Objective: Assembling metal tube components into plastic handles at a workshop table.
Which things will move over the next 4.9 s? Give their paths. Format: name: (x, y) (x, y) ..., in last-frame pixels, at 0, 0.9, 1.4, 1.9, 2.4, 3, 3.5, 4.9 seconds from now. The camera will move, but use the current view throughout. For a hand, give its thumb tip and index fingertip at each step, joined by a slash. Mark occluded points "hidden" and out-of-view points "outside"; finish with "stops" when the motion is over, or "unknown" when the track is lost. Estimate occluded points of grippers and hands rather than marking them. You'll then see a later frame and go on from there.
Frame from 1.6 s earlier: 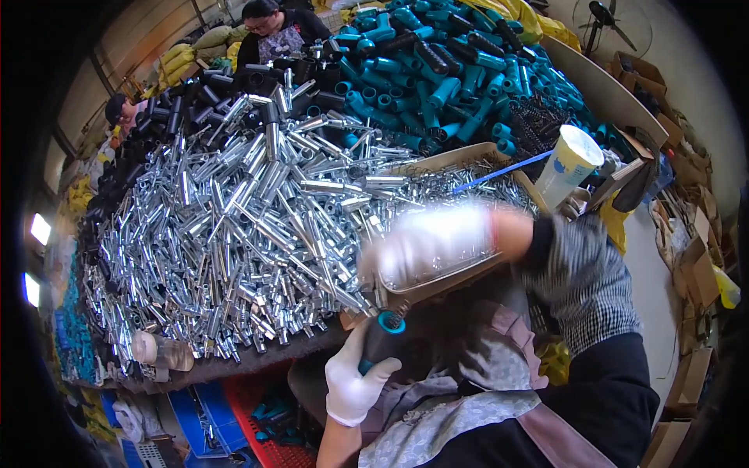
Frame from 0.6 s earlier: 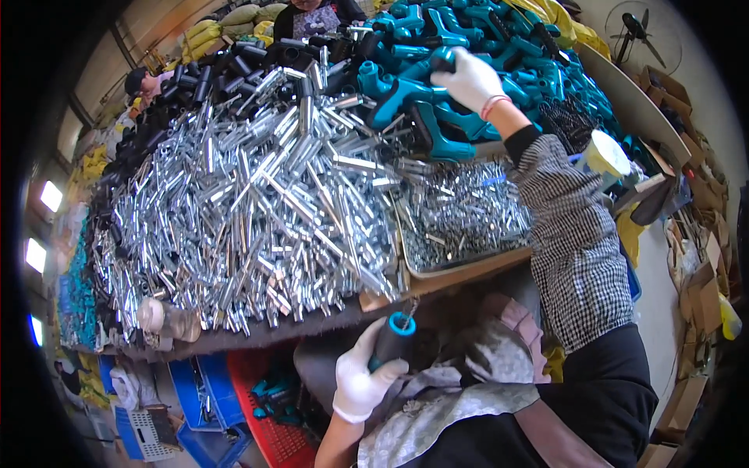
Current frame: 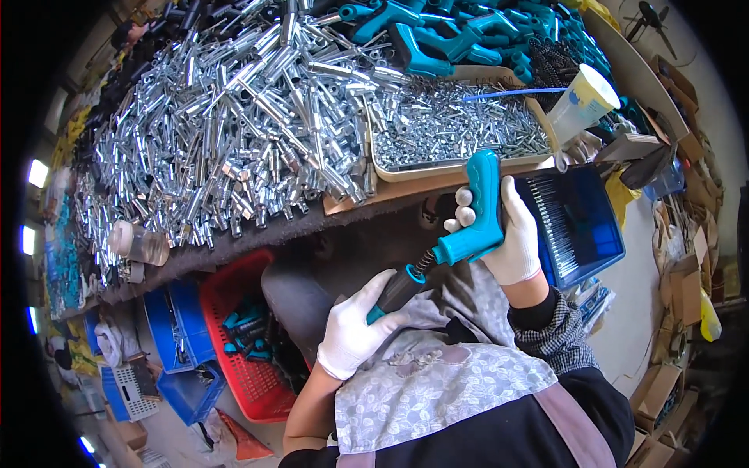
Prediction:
black and teal grip assembly with spring: (398, 291) (384, 316) (386, 314) (389, 323) (351, 297) (341, 297) (364, 316) (374, 301)
teal pistol-shaped handle: (482, 216) (450, 261) (443, 289) (439, 306) (404, 251) (378, 260) (424, 290) hidden
left hand: (410, 317)/(389, 273) (382, 338)/(384, 308) (382, 339)/(376, 299) (383, 346)/(390, 314) (371, 314)/(357, 296) (368, 314)/(356, 299) (378, 313)/(369, 303) (186, 231)/(180, 228)
right hand: (514, 173)/(470, 169) (435, 301)/(420, 301) (436, 314)/(415, 289) (434, 313)/(415, 305) (455, 235)/(424, 228) (441, 278)/(410, 264) (456, 251)/(423, 249) (373, 324)/(353, 288)

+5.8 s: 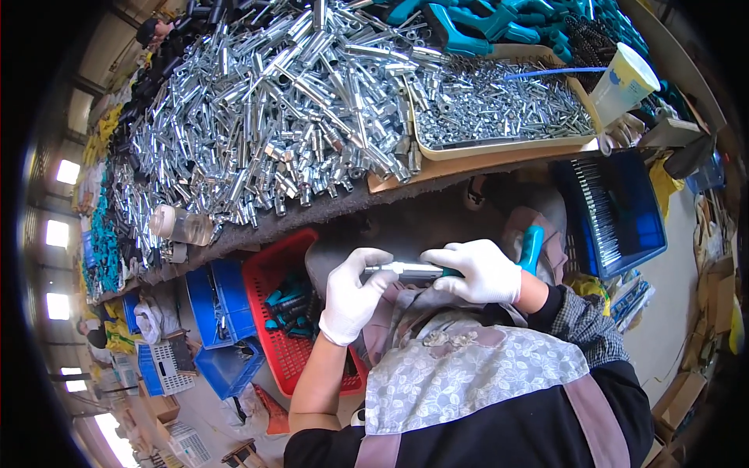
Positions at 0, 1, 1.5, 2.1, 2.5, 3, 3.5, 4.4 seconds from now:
black and teal grip assembly with spring: (442, 274) (465, 294) (459, 279) (461, 277) (460, 278) (462, 279) (462, 268) hidden
teal pistol-shaped handle: (530, 250) (524, 250) (536, 248) (540, 245) (540, 243) (537, 246) (519, 235) (433, 296)
short metal nozzle fitting: (379, 269) (417, 302) (407, 283) (415, 282) (392, 281) (417, 283) (398, 272) hidden
left hand: (389, 274)/(385, 259) (410, 327)/(423, 320) (405, 300)/(410, 268) (411, 307)/(426, 298) (407, 292)/(407, 269) (414, 296)/(421, 278) (428, 291)/(409, 257) (428, 303)/(421, 276)
right hand: (440, 288)/(427, 260) (455, 308)/(439, 305) (447, 295)/(434, 273) (449, 295)/(434, 270) (449, 293)/(436, 269) (450, 295)/(437, 272) (453, 285)/(441, 277) (423, 267)/(428, 271)

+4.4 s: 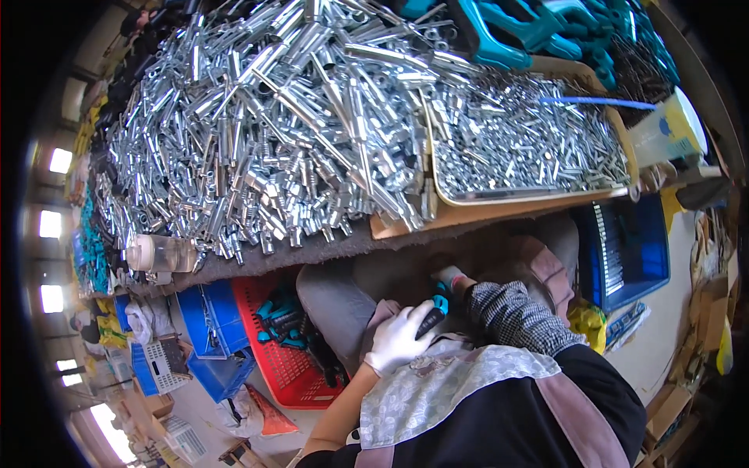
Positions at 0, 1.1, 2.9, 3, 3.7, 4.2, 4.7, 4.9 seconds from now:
slotted metal tube: hidden hidden hidden hidden (361, 113) (446, 280) (454, 321) (449, 332)
left hand: (431, 333)/(426, 304) (447, 291)/(440, 282) (320, 282)/(310, 268) (318, 285)/(308, 271) (383, 148)/(355, 109) (395, 307)/(412, 291) (417, 319)/(424, 302) (461, 355)/(448, 306)
right hand: (423, 274)/(428, 279) (429, 253)/(424, 248) (448, 291)/(439, 290) (445, 296)/(435, 295) (451, 56)/(451, 47) (496, 264)/(500, 235) (472, 328)/(458, 305) (461, 334)/(452, 318)

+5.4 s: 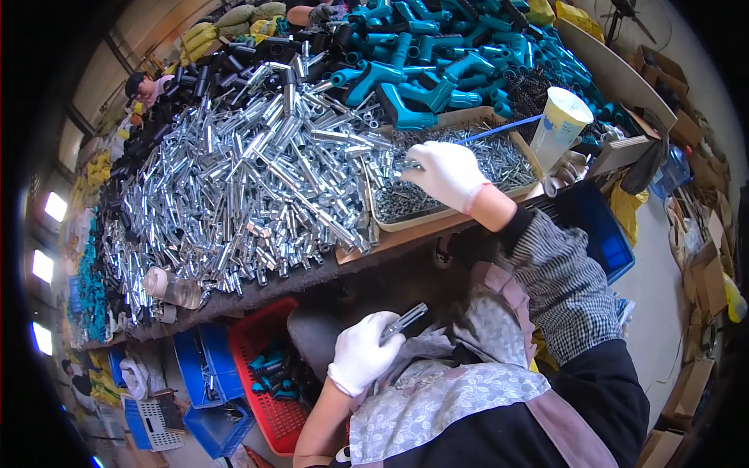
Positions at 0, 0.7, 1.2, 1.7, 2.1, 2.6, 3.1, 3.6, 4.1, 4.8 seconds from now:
slotted metal tube: (404, 321) (395, 319) (429, 336) (438, 331) (438, 332) (420, 313) (369, 318) (377, 333) (389, 343) (391, 341)
dark coil spring: hidden (434, 301) (449, 310) (461, 317) (459, 316) (435, 296) (381, 293) (398, 311) (417, 319) (421, 319)
thin metal plunger rod: hidden hidden hidden hidden hidden (480, 279) (409, 322) (444, 286) (434, 309) (438, 308)
left hand: (398, 336)/(393, 319) (392, 329)/(384, 310) (435, 349)/(436, 318) (434, 342)/(430, 328) (434, 343)/(431, 328) (422, 330)/(414, 312) (373, 330)/(365, 311) (383, 344)/(372, 325) (399, 352)/(392, 329) (402, 351)/(394, 329)
right hand: (403, 175)/(415, 168) (455, 294)/(445, 290) (440, 321)/(430, 329) (560, 250)/(557, 249) (555, 256)/(551, 250) (514, 262)/(508, 252) (417, 329)/(409, 318) (462, 284)/(460, 280) (436, 314)/(433, 310) (437, 314)/(435, 309)

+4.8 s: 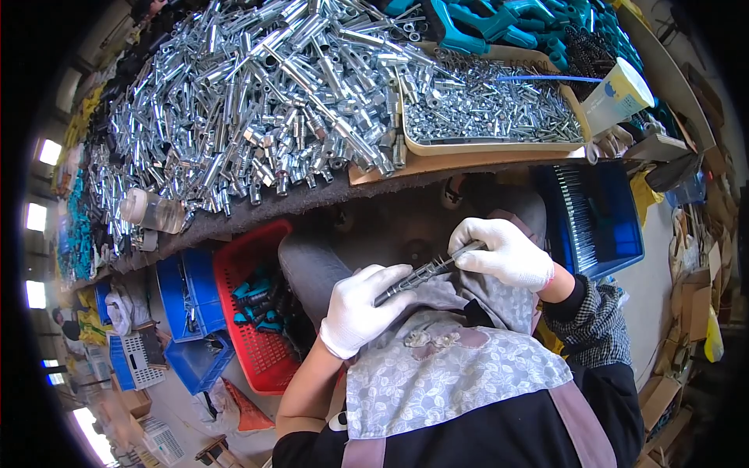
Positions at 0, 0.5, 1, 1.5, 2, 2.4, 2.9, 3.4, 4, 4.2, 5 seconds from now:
slotted metal tube: (401, 285) (406, 292) (414, 284) (410, 269) (392, 246) (391, 248) (389, 252) (398, 295) hidden hidden hidden
dark coil spring: (439, 263) (431, 279) (440, 267) (425, 245) (411, 224) (411, 226) (414, 227) hidden hidden hidden hidden
thin metal plunger rod: (460, 254) (442, 272) (446, 263) hidden hidden hidden hidden hidden hidden hidden hidden
teal slotted plastic sleeve: hidden hidden hidden hidden hidden hidden (470, 198) (441, 273) (421, 300) (450, 274) (425, 268)
left hand: (411, 298)/(406, 271) (416, 306)/(412, 281) (421, 294)/(416, 272) (411, 278)/(406, 258) (392, 262)/(384, 243) (392, 263)/(384, 245) (389, 267)/(378, 244) (421, 305)/(412, 268) (438, 313)/(436, 273) (438, 298)/(438, 263) (424, 288)/(419, 253)
right hand: (459, 262)/(457, 255) (438, 287)/(441, 263) (448, 250)/(447, 256) (439, 235)/(439, 240) (466, 159)/(467, 155) (547, 47)/(547, 47) (517, 175)/(501, 161) (457, 277)/(457, 259) (425, 296)/(404, 258) (446, 242)/(437, 231) (445, 252)/(441, 244)

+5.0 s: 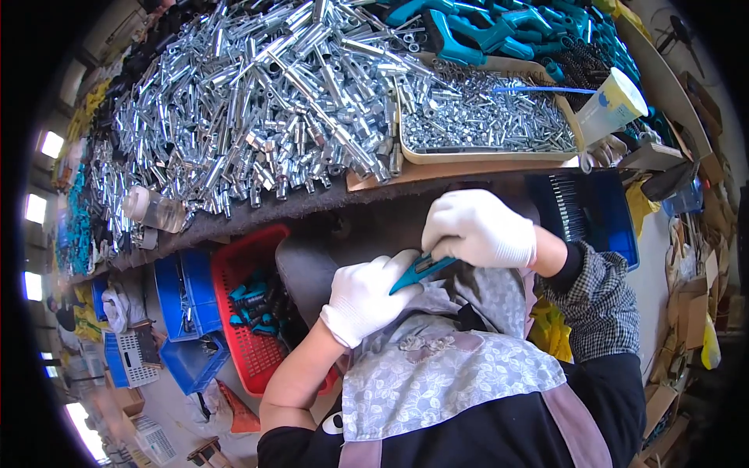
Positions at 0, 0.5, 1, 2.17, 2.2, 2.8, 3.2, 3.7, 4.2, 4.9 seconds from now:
teal slotted plastic sleeve: (419, 271) (411, 270) (407, 276) (412, 278) (412, 278) (379, 224) (374, 225) (408, 224) (400, 254) (422, 258)
long metal rod tool: hidden hidden hidden hidden hidden (347, 136) (368, 150) (389, 206) hidden hidden
left hand: (418, 290)/(413, 257) (407, 287)/(402, 260) (412, 286)/(406, 260) (409, 306)/(408, 268) (410, 303)/(409, 266) (373, 267)/(365, 232) (368, 267)/(358, 232) (396, 263)/(388, 220) (391, 292)/(380, 250) (415, 282)/(406, 249)
right hand: (439, 255)/(434, 248) (433, 260)/(432, 255) (428, 275)/(428, 267) (427, 293)/(431, 271) (424, 292)/(429, 268) (351, 158)/(368, 144) (417, 173)/(406, 134) (428, 231)/(408, 203) (522, 127)/(518, 119) (468, 126)/(459, 119)

